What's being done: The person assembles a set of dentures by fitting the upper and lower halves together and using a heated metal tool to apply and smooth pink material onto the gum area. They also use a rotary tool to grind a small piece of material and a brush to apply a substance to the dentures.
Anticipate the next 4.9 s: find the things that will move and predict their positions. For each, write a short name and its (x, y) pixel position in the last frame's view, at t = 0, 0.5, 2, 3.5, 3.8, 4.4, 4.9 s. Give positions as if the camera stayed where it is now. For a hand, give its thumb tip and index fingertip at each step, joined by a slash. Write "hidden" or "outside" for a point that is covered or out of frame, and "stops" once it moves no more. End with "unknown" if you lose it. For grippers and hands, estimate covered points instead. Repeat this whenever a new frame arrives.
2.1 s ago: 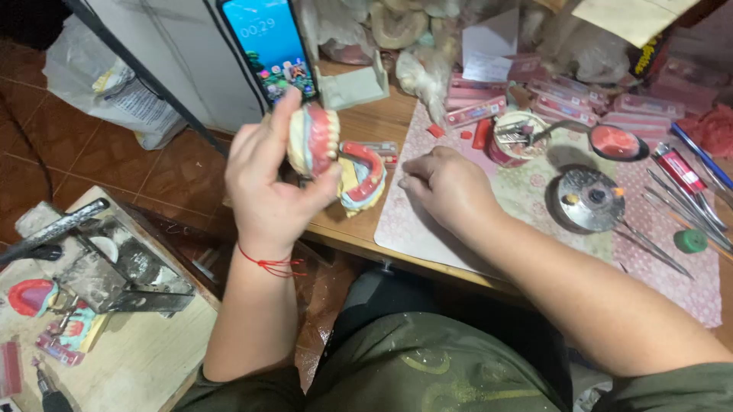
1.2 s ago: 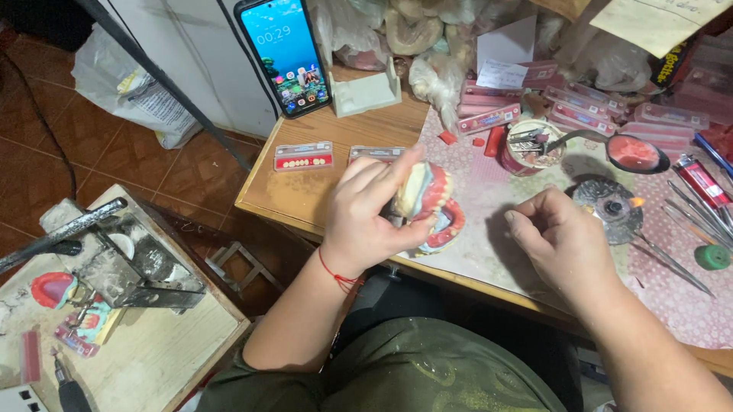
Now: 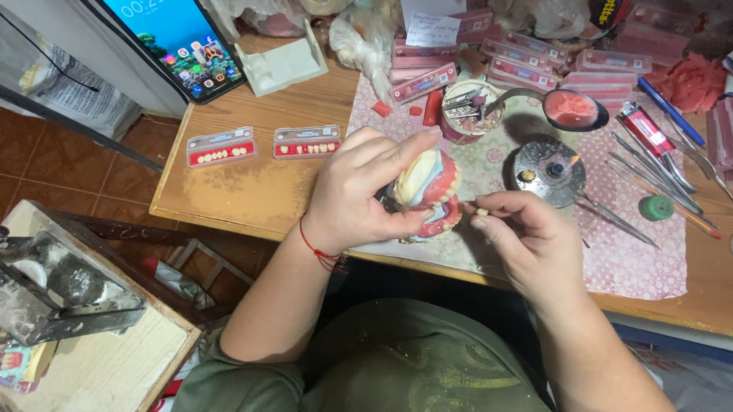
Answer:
small artificial tooth: (482, 213) (441, 229) hidden hidden hidden hidden hidden
right hand: (475, 219)/(477, 205) (436, 237)/(436, 226) (430, 241)/(433, 228) stops

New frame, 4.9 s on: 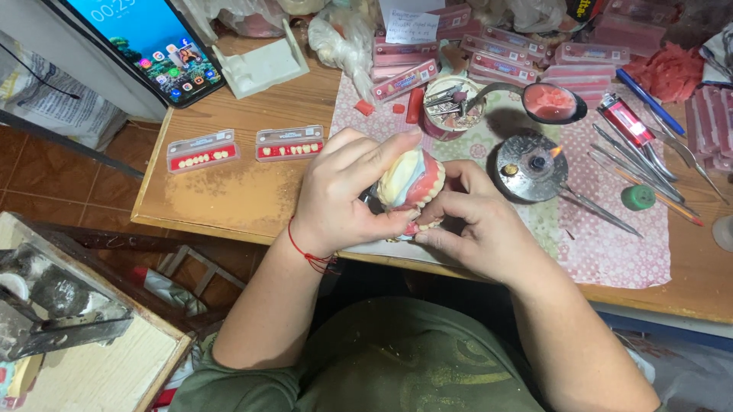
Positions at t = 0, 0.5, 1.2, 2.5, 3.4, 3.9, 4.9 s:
denture casts on hinged metal articulator: (410, 192) (410, 192) (411, 193) (410, 185) (475, 245) stops
metal wax spatula: (602, 212) (602, 212) (602, 212) (604, 215) (618, 200) (630, 219) (591, 260)
left hand: (418, 201)/(415, 135) (418, 200)/(415, 136) (416, 202)/(416, 137) (402, 181)/(398, 114) (497, 217)/(498, 186) (495, 217)/(497, 184) (493, 217)/(481, 189)
right hand: (416, 238)/(417, 225) (415, 236)/(420, 226) (413, 235)/(421, 227) (615, 225)/(602, 228) (604, 193)/(583, 184) (593, 216)/(581, 196) (522, 237)/(550, 259)

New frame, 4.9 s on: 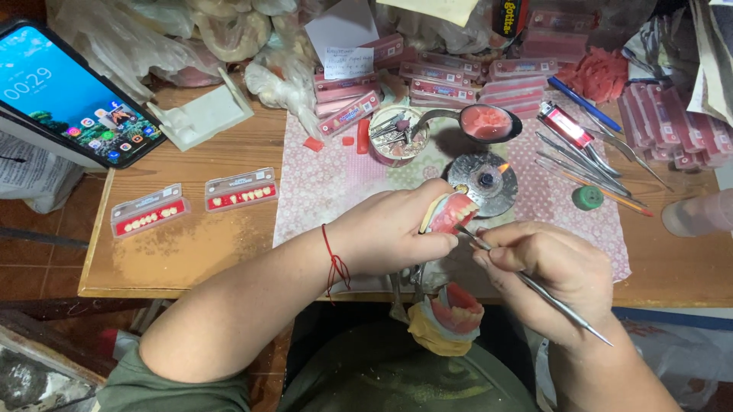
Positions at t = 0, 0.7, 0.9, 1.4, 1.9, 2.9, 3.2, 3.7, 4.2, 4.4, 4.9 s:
denture casts on hinged metal articulator: (438, 272) (435, 272) (435, 272) (436, 272) (437, 273) (436, 273) (435, 274) (432, 296) (430, 306) (433, 301) (430, 271)
metal wax spatula: (534, 286) (530, 282) (526, 282) (523, 279) (529, 281) (501, 294) (533, 302) (466, 271) (454, 268) (460, 265) (594, 136)
left hand: (449, 241)/(435, 212) (448, 243)/(443, 213) (450, 243)/(442, 213) (446, 242)/(438, 215) (450, 243)/(439, 215) (443, 241)/(439, 215) (445, 244)/(439, 213) (448, 252)/(462, 203) (448, 254)/(478, 213) (449, 256)/(454, 240) (439, 249)/(438, 218)
right hand: (478, 259)/(507, 277) (507, 269)/(519, 267) (489, 261)/(513, 268) (490, 257)/(508, 268) (488, 255)/(510, 267) (461, 267)/(481, 276) (479, 275)/(495, 274) (456, 226)/(469, 239) (447, 227)/(443, 234) (447, 228)/(434, 222) (528, 116)/(564, 104)

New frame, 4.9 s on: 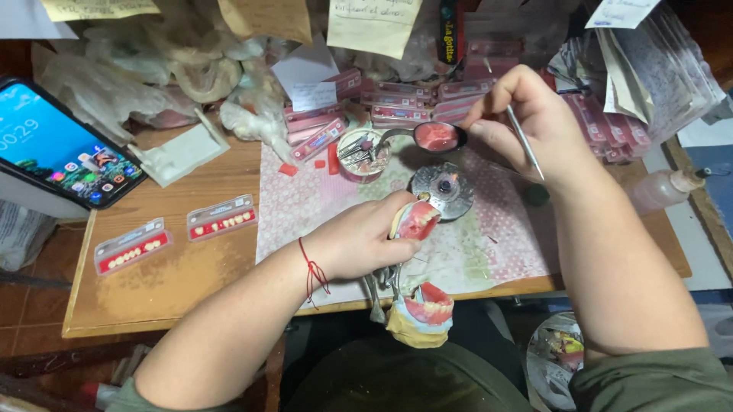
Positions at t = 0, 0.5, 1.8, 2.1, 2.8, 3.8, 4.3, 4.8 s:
metal wax spatula: (519, 132) (514, 119) (499, 215) (500, 216) (498, 211) (501, 214) (501, 214) (499, 228)
left hand: (412, 247)/(410, 221) (411, 246)/(410, 219) (421, 245)/(420, 205) (415, 244)/(413, 209) (416, 240)/(414, 221) stops
right hand: (473, 124)/(500, 111) (473, 114)/(498, 108) (493, 207)/(482, 195) (500, 207)/(487, 200) (496, 208)/(492, 199) (498, 210)/(495, 202) (498, 211)/(495, 203) (494, 225)/(487, 210)

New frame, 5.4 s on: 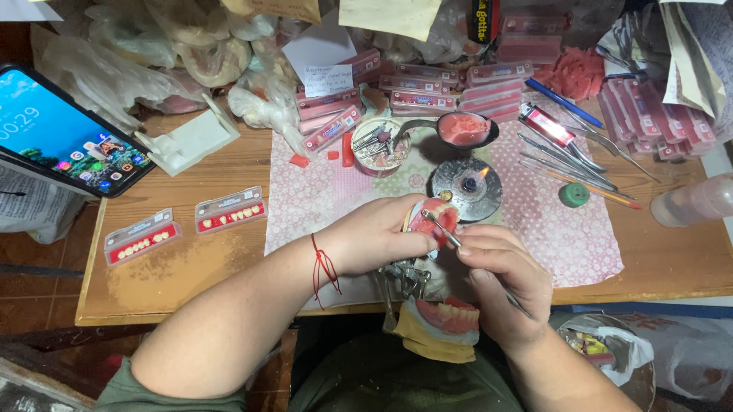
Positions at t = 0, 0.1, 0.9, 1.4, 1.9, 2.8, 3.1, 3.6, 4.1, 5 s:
metal wax spatula: (481, 265) (480, 266) (482, 270) (482, 270) (532, 250) (538, 154) (545, 159) (507, 257) (498, 274) (497, 277)
right hand: (478, 271)/(462, 257) (478, 271)/(461, 257) (480, 271)/(464, 263) (482, 273)/(466, 264) (529, 247)/(515, 234) (547, 142)/(524, 142) (566, 147)/(533, 147) (523, 267)/(496, 255) (502, 299)/(484, 271) (507, 306)/(487, 276)

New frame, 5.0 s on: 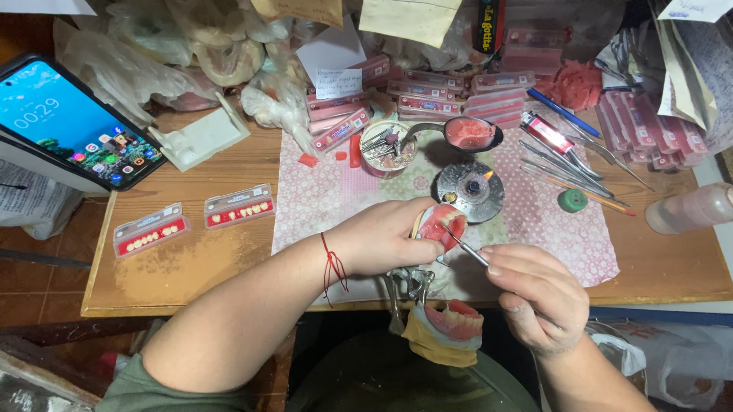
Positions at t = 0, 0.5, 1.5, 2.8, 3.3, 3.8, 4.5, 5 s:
denture casts on hinged metal articulator: (431, 282) (431, 282) (429, 271) (404, 252) stops
metal wax spatula: (499, 276) (493, 275) (550, 181) (543, 218) (531, 219) (531, 219) hidden hidden
clear case of denture teeth on red strip: (150, 230) (150, 230) (150, 230) (150, 230) (150, 230) (150, 230) (178, 253) (174, 255)
left hand: (435, 251)/(441, 229) (434, 249)/(440, 233) (430, 243)/(429, 226) (413, 236)/(402, 189) (355, 232)/(334, 173) (87, 259)/(90, 241) (165, 262)/(161, 266) (147, 270)/(153, 270)
right hand: (509, 303)/(490, 275) (507, 296)/(486, 280) (559, 182)/(540, 172) (547, 220)/(548, 211) (589, 238)/(581, 239) (251, 390)/(237, 343) (202, 341)/(176, 259) (201, 341)/(180, 260)

